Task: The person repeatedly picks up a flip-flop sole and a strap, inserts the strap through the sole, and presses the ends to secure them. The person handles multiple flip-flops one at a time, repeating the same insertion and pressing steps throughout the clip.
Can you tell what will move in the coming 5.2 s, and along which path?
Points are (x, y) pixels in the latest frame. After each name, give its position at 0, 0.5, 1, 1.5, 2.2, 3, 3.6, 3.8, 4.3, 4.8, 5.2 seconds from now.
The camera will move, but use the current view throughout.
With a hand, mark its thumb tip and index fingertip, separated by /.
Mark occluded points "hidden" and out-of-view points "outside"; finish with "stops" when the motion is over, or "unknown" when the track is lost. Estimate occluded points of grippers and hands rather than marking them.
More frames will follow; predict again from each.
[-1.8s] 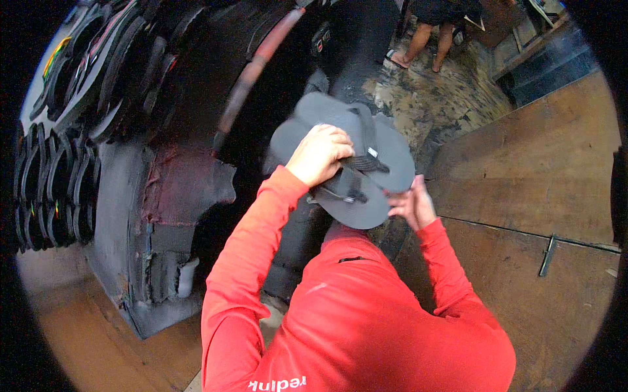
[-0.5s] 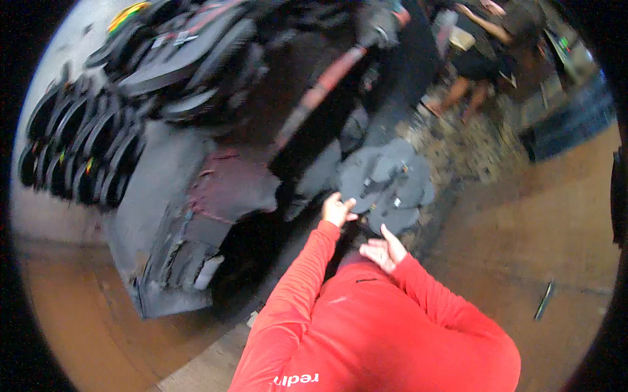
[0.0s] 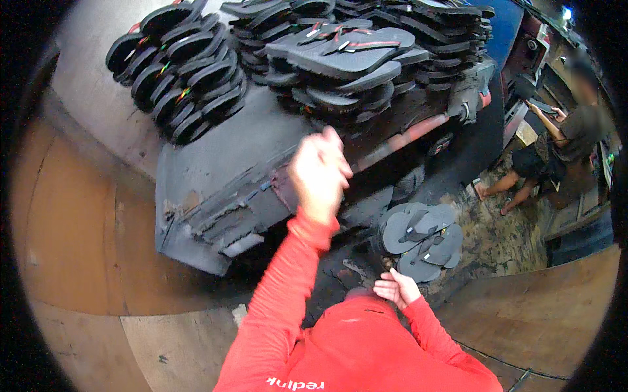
black flip-flop with red-striped strap: (343, 51) (270, 185) (279, 261) (263, 262) (271, 261) (260, 288) (265, 275) (263, 277) (260, 278) (278, 265) (257, 287)
left hand: (334, 144)/(341, 155) (196, 209)/(208, 196) (272, 267)/(268, 266) (259, 259)/(253, 259) (262, 254)/(262, 256) (261, 290)/(235, 280) (259, 269)/(247, 264) (259, 275)/(243, 269) (254, 280)/(240, 269) (264, 265)/(260, 255) (254, 305)/(237, 291)
right hand: (392, 268)/(381, 276) (355, 251)/(347, 250) (285, 294)/(270, 269) (271, 287)/(260, 262) (278, 285)/(266, 262) (259, 268)/(251, 262) (277, 262)/(284, 252) (270, 265)/(271, 262) (271, 262)/(275, 252) (286, 256)/(290, 252) (264, 271)/(266, 258)

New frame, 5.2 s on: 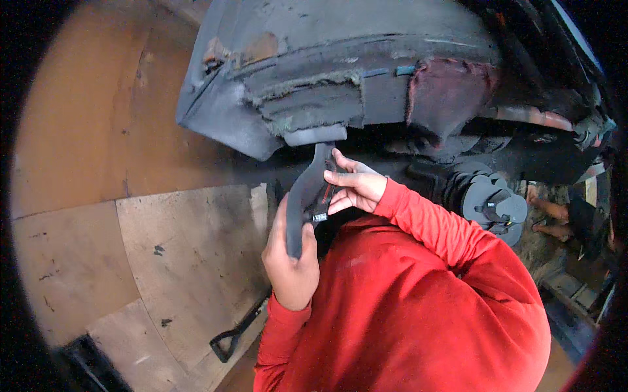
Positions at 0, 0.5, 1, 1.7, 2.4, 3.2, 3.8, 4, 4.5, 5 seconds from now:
black flip-flop with red-striped strap: (310, 194) (308, 182) (335, 173) (327, 169) (327, 195) (334, 171) (318, 171) (311, 179) (316, 223) (338, 205)
left hand: (304, 228)/(287, 200) (317, 191)/(292, 165) (324, 166)/(319, 160) (327, 175)/(311, 153) (331, 229)/(309, 202) (343, 182)/(324, 156) (321, 170)/(308, 158) (315, 175)/(309, 163) (320, 180)/(319, 176) (341, 186)/(339, 155)
right hand: (327, 175)/(328, 153) (319, 160)/(312, 154) (355, 164)/(357, 163) (341, 157)/(338, 149) (339, 215)/(331, 161) (340, 197)/(331, 169) (321, 220)/(310, 193) (319, 224)/(301, 198) (321, 207)/(308, 185) (343, 200)/(333, 165)

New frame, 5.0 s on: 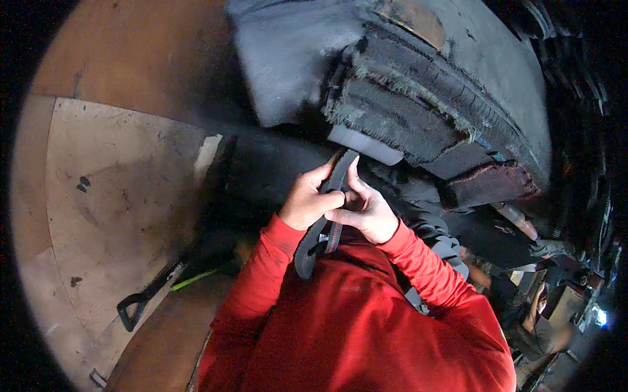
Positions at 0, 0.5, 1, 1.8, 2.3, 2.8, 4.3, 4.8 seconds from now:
black flip-flop with red-striped strap: (324, 216) (345, 185) (329, 173) (330, 174) (337, 177) (319, 181) (332, 174) (340, 170)
left hand: (338, 197)/(349, 163) (350, 202)/(340, 164) (341, 170)/(328, 154) (342, 173)/(332, 155) (334, 187)/(327, 167) (331, 197)/(319, 176) (339, 185)/(333, 162) (351, 176)/(348, 153)
right hand: (333, 213)/(335, 169) (341, 195)/(342, 177) (310, 212)/(315, 186) (317, 209)/(322, 177) (336, 197)/(333, 174) (341, 165)/(339, 151) (348, 176)/(331, 165) (348, 168)/(335, 158)

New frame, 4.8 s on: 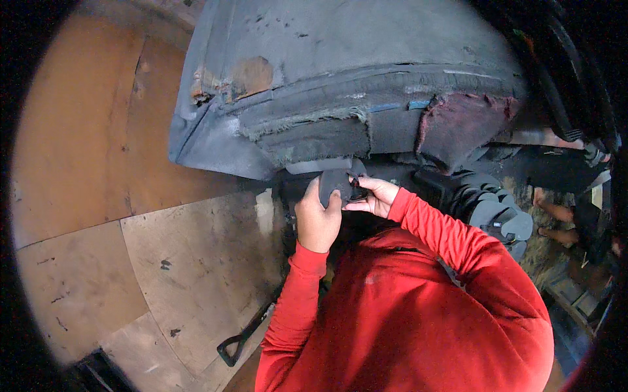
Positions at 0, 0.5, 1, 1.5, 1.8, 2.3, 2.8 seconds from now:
black flip-flop with red-striped strap: (339, 184) (327, 233) (330, 228) (344, 225) (347, 225) (332, 238) (347, 223)
left hand: (334, 190)/(325, 173) (317, 278)/(302, 262) (342, 228)/(322, 186) (349, 219)/(335, 175) (355, 243)/(333, 197) (338, 225)/(313, 184) (355, 215)/(338, 175)
right hand: (351, 178)/(343, 173) (343, 228)/(344, 181) (336, 213)/(337, 174) (348, 193)/(342, 170) (349, 222)/(344, 164) (334, 199)/(326, 176) (349, 187)/(342, 174)

